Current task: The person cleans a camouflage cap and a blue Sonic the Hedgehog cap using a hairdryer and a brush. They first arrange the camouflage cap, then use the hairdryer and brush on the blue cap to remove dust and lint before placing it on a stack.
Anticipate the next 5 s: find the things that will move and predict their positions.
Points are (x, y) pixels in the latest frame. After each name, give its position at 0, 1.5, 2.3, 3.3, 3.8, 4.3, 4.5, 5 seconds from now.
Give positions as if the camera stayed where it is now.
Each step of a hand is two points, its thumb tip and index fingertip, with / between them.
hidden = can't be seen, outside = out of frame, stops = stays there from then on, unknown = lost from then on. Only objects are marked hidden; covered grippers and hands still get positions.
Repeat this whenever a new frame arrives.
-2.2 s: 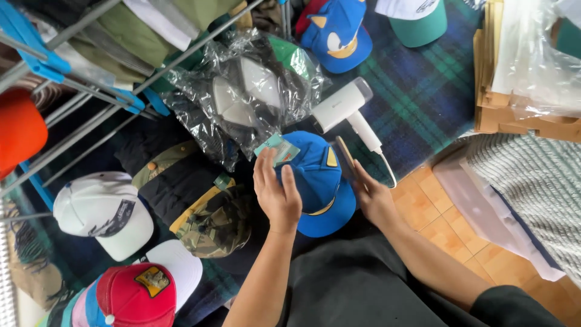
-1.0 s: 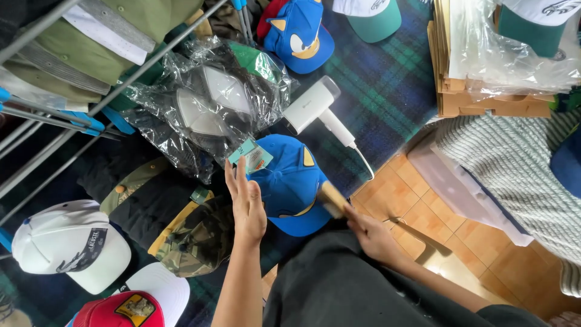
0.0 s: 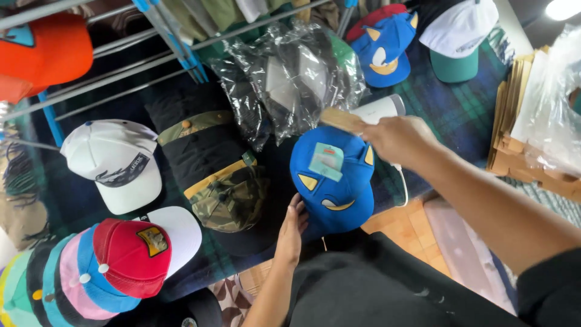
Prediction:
blue Sonic cap with teal tag: (332, 180) (332, 178) (331, 174) (332, 176) (342, 185) stops
wooden brush: (348, 122) (381, 198) (308, 220) (421, 159) stops
bunch of plastic-wrapped caps: (289, 82) (289, 82) (289, 82) (289, 82) (289, 82) (301, 81) (292, 83) (290, 86)
left hand: (288, 207)/(297, 196) (309, 207)/(309, 200) (276, 199)/(286, 195) (286, 169)/(291, 163) (292, 155)/(301, 152) (324, 84)/(300, 90) (292, 83)/(274, 85) (299, 118)/(279, 120)
right hand: (365, 141)/(369, 144) (390, 216)/(386, 204) (331, 234)/(319, 220) (361, 140)/(344, 139) (362, 150)/(349, 146) (378, 68)/(381, 58) (348, 84)/(353, 69) (402, 123)/(393, 128)

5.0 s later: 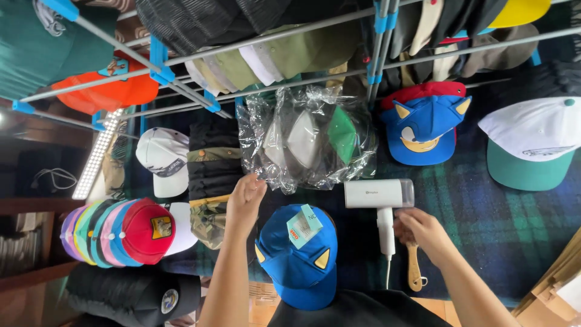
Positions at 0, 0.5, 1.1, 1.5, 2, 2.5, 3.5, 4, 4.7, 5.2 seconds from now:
blue Sonic cap with teal tag: (298, 256) (306, 256) (292, 265) (288, 266) (296, 266) (305, 267) (309, 263) (305, 264) (307, 268) (301, 263)
white hairdryer: (379, 194) (380, 192) (392, 213) (400, 280) (363, 247) (363, 210) (349, 196) (367, 215) (374, 246) (377, 266)
left hand: (265, 185)/(257, 177) (286, 231)/(280, 213) (273, 257)/(272, 233) (271, 263)/(269, 234) (278, 252)/(271, 228) (281, 240)/(276, 224) (277, 238)/(276, 223) (278, 240)/(275, 225) (278, 241)/(275, 226) (275, 244)/(277, 223)
right hand: (402, 214)/(394, 214) (374, 246)/(393, 240) (384, 262)/(391, 258) (373, 302)/(381, 295) (366, 282)/(370, 283) (371, 239)/(375, 237) (366, 224)/(368, 216) (376, 252)/(379, 245) (370, 281)/(374, 279) (363, 297)/(369, 298)

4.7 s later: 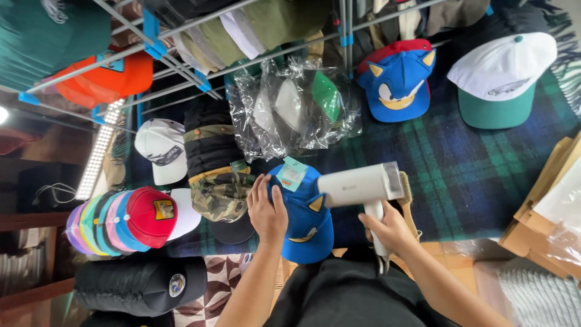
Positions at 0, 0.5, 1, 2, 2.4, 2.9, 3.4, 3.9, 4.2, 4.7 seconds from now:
blue Sonic cap with teal tag: (302, 213) (295, 211) (282, 214) (259, 218) (260, 214) (255, 221) (251, 228) (256, 217) (268, 215) (292, 210)
white hairdryer: (361, 185) (368, 208) (360, 243) (324, 228) (293, 217) (267, 182) (226, 192) (234, 160) (248, 141) (308, 126)
left hand: (272, 187)/(268, 177) (270, 191)/(271, 176) (257, 199)/(266, 182) (238, 223)/(249, 198) (245, 228)/(252, 202) (248, 248)/(254, 216) (244, 253)/(250, 218) (246, 240)/(252, 214) (250, 226)/(257, 212) (259, 214)/(264, 202)
right hand: (361, 215)/(364, 214) (357, 238)/(364, 239) (338, 262)/(344, 263) (314, 259)/(330, 270) (297, 246)/(313, 243) (276, 210)/(286, 184) (239, 192)/(239, 180) (243, 160)/(254, 147) (260, 145)/(274, 136) (325, 142)/(333, 140)

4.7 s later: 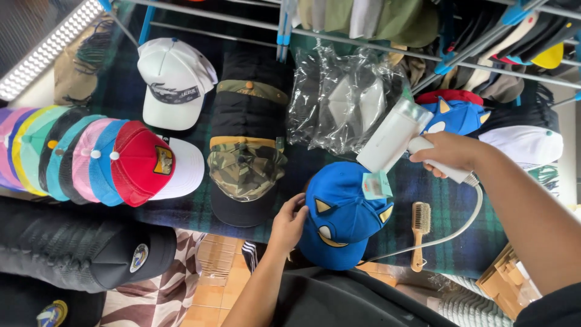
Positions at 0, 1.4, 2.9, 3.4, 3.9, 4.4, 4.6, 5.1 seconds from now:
blue Sonic cap with teal tag: (343, 213) (343, 215) (368, 221) (370, 219) (359, 213) (351, 214) (354, 218) (350, 225)
white hairdryer: (395, 137) (423, 173) (361, 268) (354, 271) (354, 253) (351, 246) (327, 254) (285, 252)
left hand: (306, 207)/(305, 194) (303, 234)/(302, 216) (371, 218)/(375, 200) (375, 206)/(380, 193) (381, 182)/(385, 182) (384, 181)/(382, 181) (386, 183)/(381, 181) (390, 184)/(379, 179)
right hand: (412, 160)/(416, 160) (422, 212)/(433, 203) (354, 299)/(361, 285) (355, 290)/(365, 283) (349, 285)/(361, 276) (314, 287)/(332, 273) (311, 289)/(329, 272) (289, 272)/(298, 264)

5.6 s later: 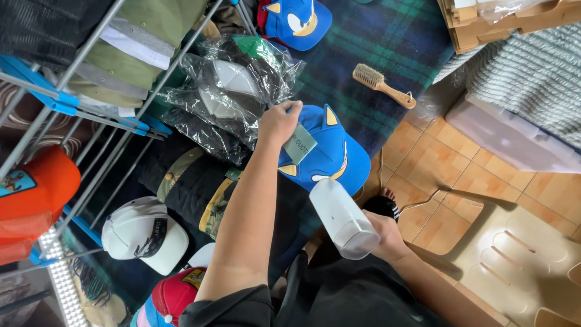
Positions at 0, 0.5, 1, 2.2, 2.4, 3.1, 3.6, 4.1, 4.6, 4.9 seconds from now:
white hairdryer: (343, 218) (376, 191) (385, 157) (374, 117) (366, 129) (388, 144) (384, 132) (379, 186) (326, 230) (314, 223)
right hand: (354, 229)/(355, 229) (364, 212)/(368, 232) (377, 178)/(380, 184) (378, 143)/(392, 155) (378, 150)/(394, 161) (384, 170)/(393, 183) (377, 156)/(380, 166) (376, 209)/(383, 225) (346, 242)/(345, 231) (335, 234)/(335, 227)

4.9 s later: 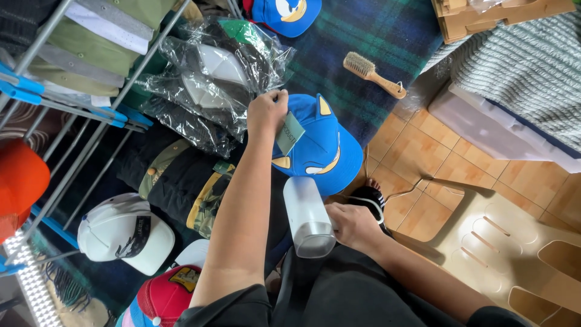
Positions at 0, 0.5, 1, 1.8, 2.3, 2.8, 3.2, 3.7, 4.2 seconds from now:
blue Sonic cap with teal tag: (318, 145) (316, 145) (314, 146) (315, 130) (312, 134) (307, 144) (304, 154) stops
white hairdryer: (309, 216) (376, 189) (382, 139) (336, 57) (292, 54) (253, 94) (220, 150) (224, 100) (348, 54)
left hand: (283, 90)/(282, 97) (285, 91)/(283, 97) (280, 92)/(278, 99) (275, 114)/(263, 111) (279, 141)/(258, 142) (268, 162)/(259, 154) (266, 183)/(272, 170) (270, 188)/(283, 176) (264, 189)/(280, 176)
right hand: (330, 227)/(330, 220) (369, 215)/(377, 201) (375, 166)/(382, 179) (351, 73)/(367, 78) (327, 66)/(336, 62) (285, 100)/(278, 94) (251, 146)/(259, 130) (252, 112)/(264, 100) (366, 80)/(369, 85)

